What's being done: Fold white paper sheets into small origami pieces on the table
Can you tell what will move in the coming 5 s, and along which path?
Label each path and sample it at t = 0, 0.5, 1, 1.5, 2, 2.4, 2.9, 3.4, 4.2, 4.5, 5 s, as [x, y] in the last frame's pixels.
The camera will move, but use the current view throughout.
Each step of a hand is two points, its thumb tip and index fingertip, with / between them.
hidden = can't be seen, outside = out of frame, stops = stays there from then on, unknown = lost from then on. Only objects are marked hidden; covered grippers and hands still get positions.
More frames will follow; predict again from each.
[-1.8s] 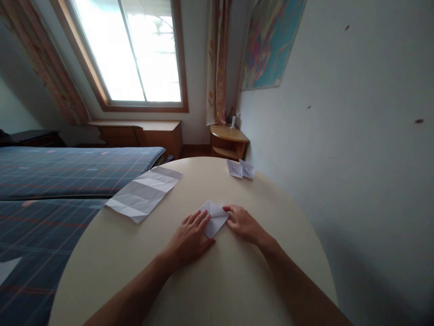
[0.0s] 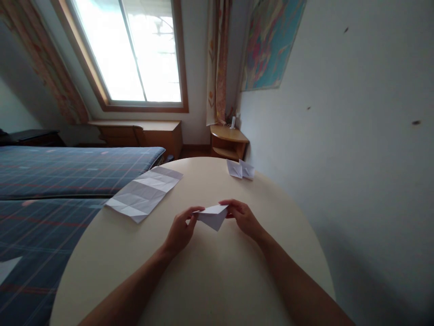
left hand: [198, 212]/[204, 210] [198, 217]/[208, 210] [203, 217]/[205, 214] [205, 219]/[208, 218] [204, 218]/[205, 217] [205, 219]/[207, 219] [203, 216]/[205, 217] [200, 214]/[203, 215] [199, 213]/[198, 215] stops
right hand: [226, 207]/[219, 204] [226, 210]/[219, 202] [222, 209]/[220, 201] [214, 216]/[211, 215] [218, 211]/[217, 212] [216, 214]/[214, 215] [215, 213]/[215, 214] [222, 208]/[220, 208] [218, 211]/[217, 213] [222, 208]/[220, 208] [224, 207]/[223, 206]

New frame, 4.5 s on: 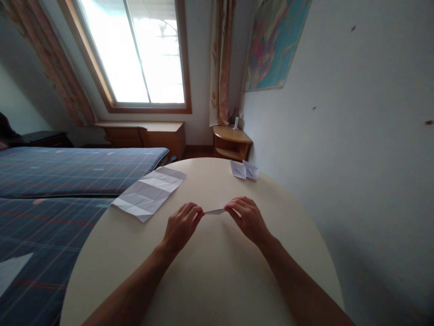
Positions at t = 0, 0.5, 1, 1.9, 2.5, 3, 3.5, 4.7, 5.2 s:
left hand: [202, 213]/[201, 214] [203, 214]/[203, 215] [201, 211]/[201, 214] [213, 220]/[215, 215] [210, 218]/[213, 215] [204, 214]/[207, 209] [202, 209]/[201, 206] [209, 216]/[200, 205] [213, 222]/[209, 214]
right hand: [227, 209]/[224, 209] [229, 207]/[228, 207] [234, 201]/[234, 201] [220, 212]/[223, 198] [220, 215]/[221, 199] [221, 220]/[219, 197] [222, 218]/[212, 199] [219, 217]/[219, 197] [216, 216]/[215, 213]

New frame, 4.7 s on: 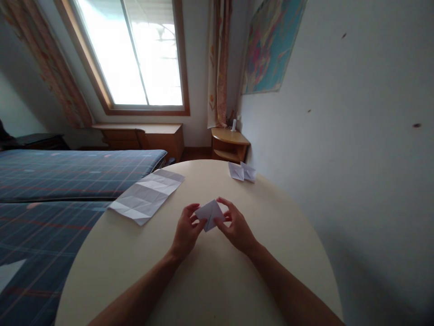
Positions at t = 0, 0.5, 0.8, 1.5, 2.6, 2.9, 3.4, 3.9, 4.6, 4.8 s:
small folded white origami paper: [210, 215] [210, 220] [212, 225] [216, 231] [214, 228] [211, 225] [214, 230] [208, 223] [208, 219] [206, 218]
left hand: [207, 218]/[198, 207] [211, 224]/[207, 216] [213, 228]/[212, 226] [215, 225]/[213, 232] [214, 221]/[212, 230] [212, 219]/[209, 228] [215, 223]/[211, 233] [207, 217]/[206, 224] [206, 214]/[205, 220] [203, 213]/[202, 220]
right hand: [217, 219]/[217, 199] [214, 218]/[213, 215] [213, 218]/[212, 220] [214, 224]/[210, 223] [214, 218]/[212, 222] [216, 216]/[212, 220] [216, 219]/[214, 224] [221, 216]/[219, 221] [214, 219]/[217, 224] [211, 222]/[213, 228]

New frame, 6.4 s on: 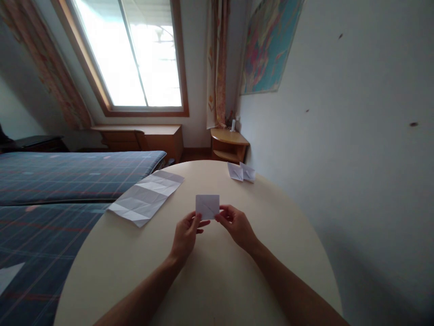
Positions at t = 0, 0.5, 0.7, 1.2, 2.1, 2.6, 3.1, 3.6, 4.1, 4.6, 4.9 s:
small folded white origami paper: [207, 206] [207, 209] [211, 213] [212, 216] [211, 219] [209, 218] [207, 215] [207, 213] [213, 220] [214, 223] [214, 225]
left hand: [204, 213]/[205, 212] [210, 220]/[203, 215] [211, 224]/[206, 217] [206, 218]/[210, 215] [204, 215]/[208, 212] [200, 211]/[203, 210] [193, 208]/[195, 209] [190, 208]/[190, 208] [198, 212]/[200, 211] stops
right hand: [215, 215]/[215, 209] [212, 219]/[214, 212] [216, 215]/[218, 205] [218, 214]/[215, 209] [218, 214]/[215, 211] [221, 211]/[218, 210] [225, 208]/[224, 206] [226, 211]/[224, 208] [208, 242]/[213, 204] [215, 223]/[217, 203] [216, 223]/[215, 209]

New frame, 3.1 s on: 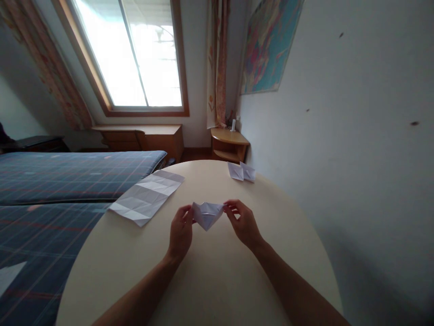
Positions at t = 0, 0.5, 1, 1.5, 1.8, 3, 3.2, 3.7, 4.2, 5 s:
small folded white origami paper: [207, 215] [207, 212] [213, 219] [214, 222] [214, 224] [215, 223] [214, 222] [215, 221] [212, 218] [212, 217]
left hand: [193, 207]/[195, 208] [190, 207]/[190, 207] [198, 211]/[200, 210] [197, 212]/[199, 211] [198, 213]/[200, 212] [206, 221]/[207, 212] [209, 221]/[208, 211] [210, 220]/[208, 212] [205, 214]/[204, 216] [205, 214]/[203, 217]
right hand: [225, 207]/[224, 205] [226, 210]/[224, 207] [208, 241]/[213, 204] [215, 222]/[217, 203] [216, 222]/[215, 208] [218, 218]/[219, 217] [219, 217]/[219, 217] [219, 217]/[221, 217] [213, 222]/[214, 215] [213, 231]/[219, 223]

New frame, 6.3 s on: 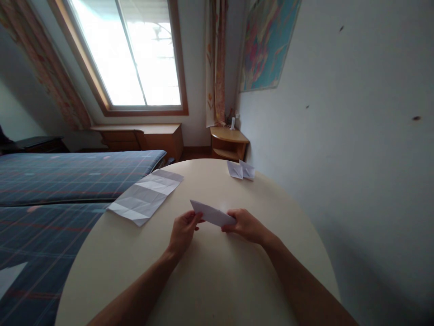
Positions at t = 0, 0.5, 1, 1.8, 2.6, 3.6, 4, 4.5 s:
small folded white origami paper: [212, 215] [212, 216] [209, 218] [201, 212] [205, 221] [211, 230] [211, 228] [210, 227]
left hand: [204, 212]/[204, 214] [204, 213]/[201, 212] [192, 206]/[194, 204] [207, 214]/[201, 208] [211, 218]/[204, 210] [208, 215]/[206, 223] [208, 214]/[207, 220] [200, 223]/[202, 213]
right hand: [223, 230]/[224, 227] [224, 232]/[223, 230] [223, 231]/[223, 232] [211, 226]/[204, 210] [212, 227]/[206, 217] [213, 224]/[215, 221] [215, 229]/[215, 221] [217, 229]/[215, 222]

